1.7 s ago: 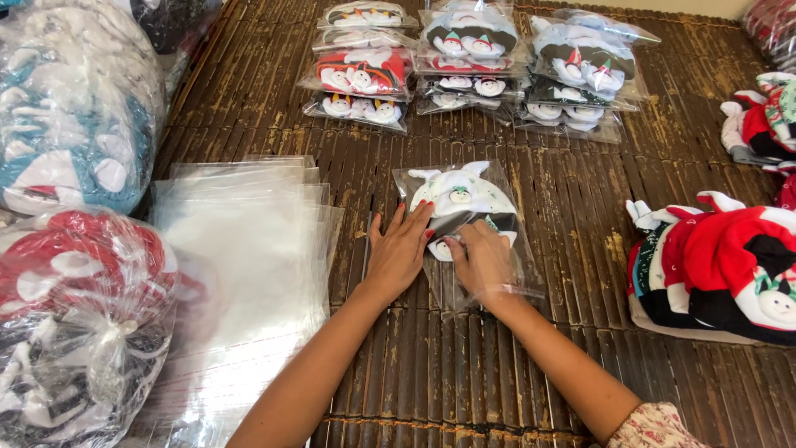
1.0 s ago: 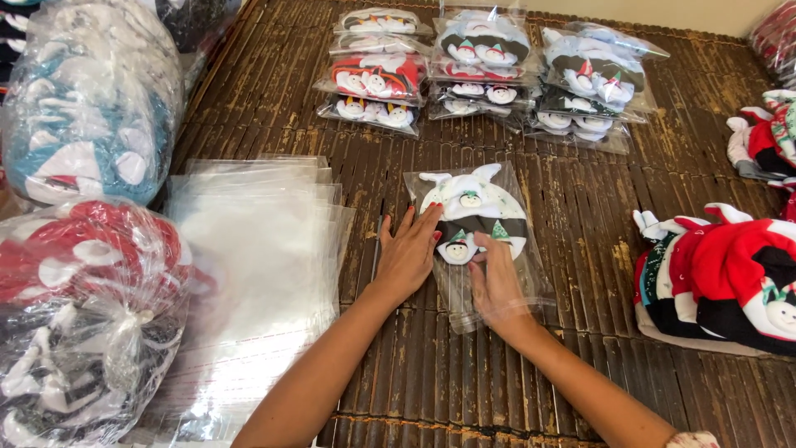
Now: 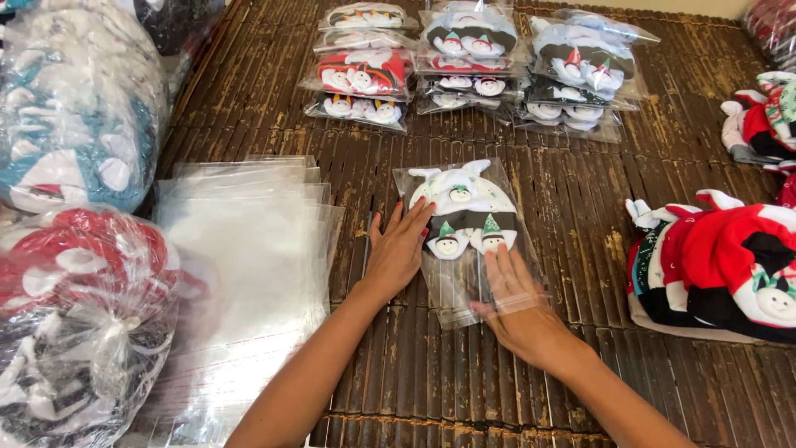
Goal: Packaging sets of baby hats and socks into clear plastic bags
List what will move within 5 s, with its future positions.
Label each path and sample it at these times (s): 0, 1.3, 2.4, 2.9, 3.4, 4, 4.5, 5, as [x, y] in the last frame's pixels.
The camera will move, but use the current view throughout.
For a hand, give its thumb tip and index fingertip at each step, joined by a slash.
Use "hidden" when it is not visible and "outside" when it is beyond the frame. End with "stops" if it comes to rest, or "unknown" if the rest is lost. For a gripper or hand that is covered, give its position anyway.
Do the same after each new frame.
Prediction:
white hat and sock set in clear bag: [464, 220] [467, 228] [475, 233] [468, 199] [464, 156] [479, 143] stops
red and white baby hat with black brim: [734, 265] [734, 265] [734, 265] [734, 265] [734, 265] [734, 265] [753, 258] [643, 231]
red baby sock with snowman face: [761, 270] [761, 270] [761, 270] [761, 270] [761, 270] [761, 270] [762, 264] [666, 244]
left hand: [418, 236]/[432, 204] [411, 268]/[410, 264] [411, 250]/[404, 250] [415, 225]/[411, 206] [410, 173]/[419, 163] [426, 180]/[418, 154] [418, 244]/[417, 220] [428, 252]/[444, 254]
right hand: [476, 299]/[490, 245] [539, 255]/[534, 263] [543, 267]/[547, 258] [515, 231]/[526, 209] [503, 190]/[505, 174] [541, 279]/[532, 260] [760, 310]/[753, 241] [671, 301]/[676, 223]

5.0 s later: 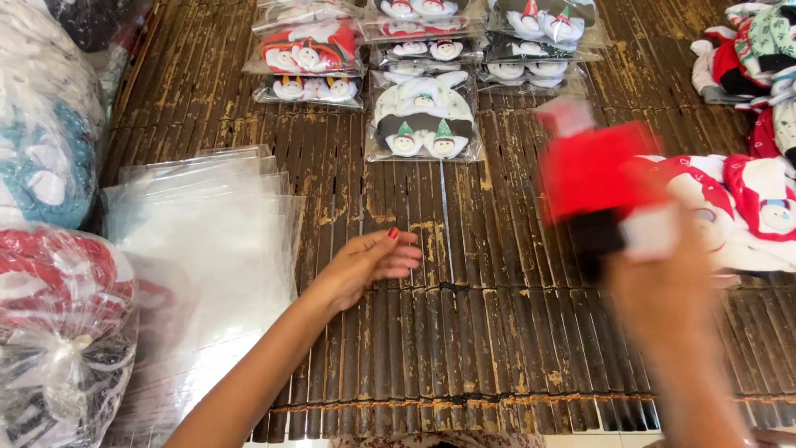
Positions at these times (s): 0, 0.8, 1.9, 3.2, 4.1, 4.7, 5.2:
red and white baby hat with black brim: [609, 193] [460, 251] [457, 249] [466, 245] stops
red baby sock with snowman face: [628, 205] [447, 262] [437, 262] [450, 299] [452, 300] [447, 302] [445, 303]
red baby sock with snowman face: hidden [492, 263] [557, 250] stops
left hand: [393, 237]/[412, 236] [429, 257]/[426, 215] [410, 221]/[394, 190] [448, 276]/[460, 262] [433, 309]/[461, 263] [427, 291]/[445, 292] [425, 298]/[440, 283]
right hand: [638, 263]/[636, 182] [492, 251]/[514, 243] [438, 310]/[430, 274] [456, 319]/[455, 296] [464, 311]/[477, 288] [459, 298]/[462, 287] [458, 310]/[460, 302]

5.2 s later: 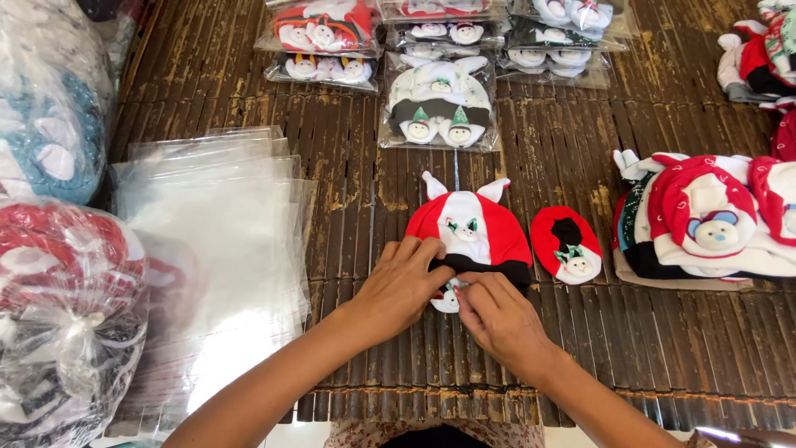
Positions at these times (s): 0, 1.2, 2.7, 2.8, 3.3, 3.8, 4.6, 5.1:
left hand: [428, 289]/[444, 274] [441, 282]/[441, 280] [425, 285]/[427, 284] [420, 290]/[423, 284] [416, 287]/[419, 284] [445, 288]/[446, 284] [440, 285]/[439, 282] [437, 292]/[435, 282]
right hand: [461, 301]/[464, 294] [487, 276]/[484, 264] [510, 277]/[501, 263] [499, 282]/[490, 274] [498, 289]/[497, 276] [517, 269]/[511, 269] [515, 239]/[506, 235] [495, 272]/[486, 266]

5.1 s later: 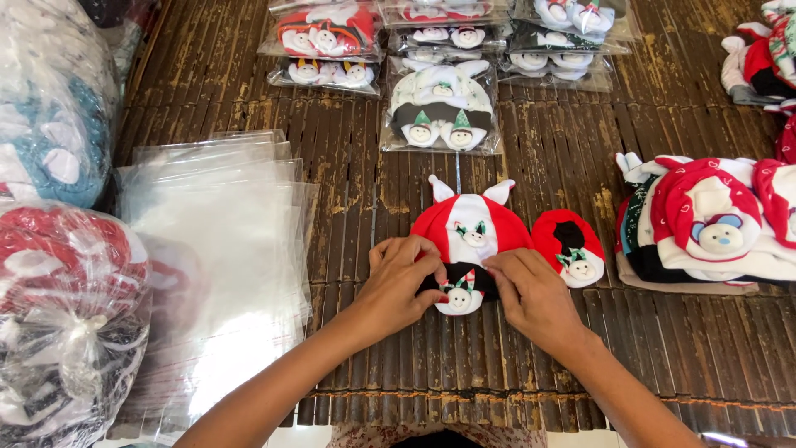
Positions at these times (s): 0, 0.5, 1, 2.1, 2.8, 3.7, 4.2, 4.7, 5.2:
red baby sock with snowman face: [568, 248] [568, 248] [568, 248] [578, 244] [484, 315] [497, 291] [504, 291] [504, 294] [511, 291]
left hand: [438, 295]/[436, 284] [415, 290]/[419, 280] [413, 292]/[420, 285] [477, 271]/[483, 275] [491, 275]/[494, 271] [465, 280]/[485, 263] [484, 289]/[492, 268] [488, 295]/[502, 267] [485, 294]/[493, 269]
right hand: [496, 274]/[487, 268] [460, 309]/[459, 295] [449, 320]/[449, 307] [582, 272]/[588, 236] [494, 336]/[483, 300] [494, 311]/[498, 276] [514, 299]/[528, 282] [517, 294]/[516, 288] [530, 273]/[533, 272]

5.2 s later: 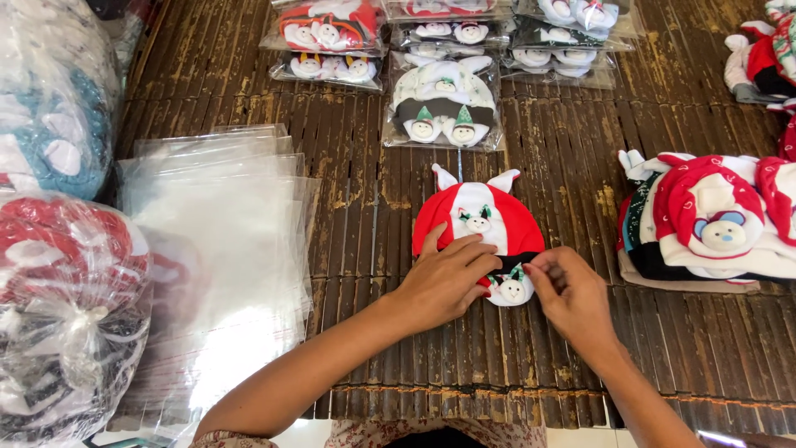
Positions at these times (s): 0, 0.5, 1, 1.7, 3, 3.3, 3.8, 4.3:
red baby sock with snowman face: [458, 291] [458, 291] [458, 291] [443, 282] [451, 292] stops
left hand: [484, 290]/[492, 266] [474, 284]/[477, 267] [464, 282]/[471, 263] [425, 275]/[431, 266] [436, 274]/[447, 275] [438, 282]/[439, 283] [431, 277]/[439, 274] [451, 275]/[461, 261]
right hand: [528, 270]/[532, 268] [503, 289]/[505, 278] [500, 275]/[508, 276] [454, 298]/[450, 278] [472, 286]/[465, 283] [476, 287]/[462, 287] [478, 287]/[479, 281] [523, 271]/[518, 264]

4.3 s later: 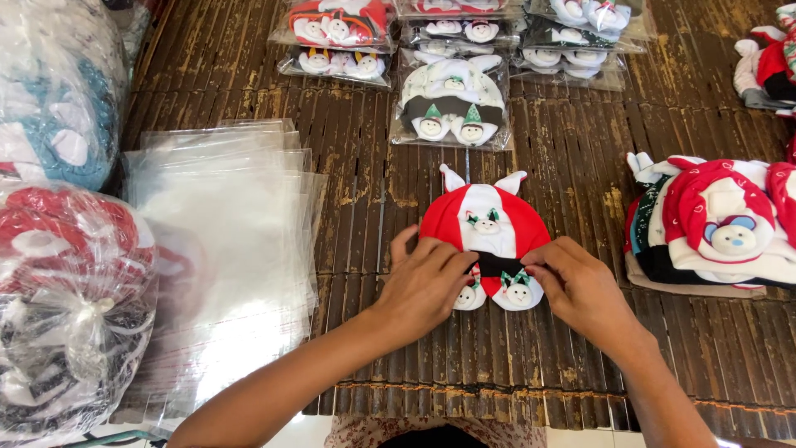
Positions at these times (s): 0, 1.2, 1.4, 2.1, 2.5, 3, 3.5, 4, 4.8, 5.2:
red and white baby hat with black brim: [484, 230] [487, 228] [489, 227] [487, 230] [490, 229] [490, 229] [490, 229] [489, 231] [552, 264] [488, 286]
red baby sock with snowman face: [468, 292] hidden hidden [464, 290] [464, 290] [464, 290] [464, 290] [465, 291] [539, 343] [501, 354]
red baby sock with snowman face: [516, 290] [517, 290] [521, 289] [521, 290] [521, 290] [521, 290] [521, 290] [522, 288] [607, 334] [544, 328]
clear plastic bag: [224, 250] [224, 250] [224, 250] [231, 258] [266, 200] [418, 198] [447, 163] [420, 177] [408, 188] [403, 211]
left hand: [462, 275]/[473, 260] [485, 278]/[508, 260] [488, 274]/[512, 258] [246, 269]/[235, 262] [284, 218]/[276, 219] [471, 266]/[475, 183] [422, 198]/[423, 196] [451, 237]/[450, 233] [440, 232]/[460, 222] [449, 265]/[447, 258]
right hand: [535, 272]/[529, 265] [530, 284]/[532, 267] [533, 274]/[540, 261] [548, 262]/[548, 250] [527, 265]/[524, 248] [474, 207]/[474, 223] [558, 195]/[544, 217] [504, 238]/[521, 241] [579, 273]/[589, 225] [508, 289]/[514, 264]

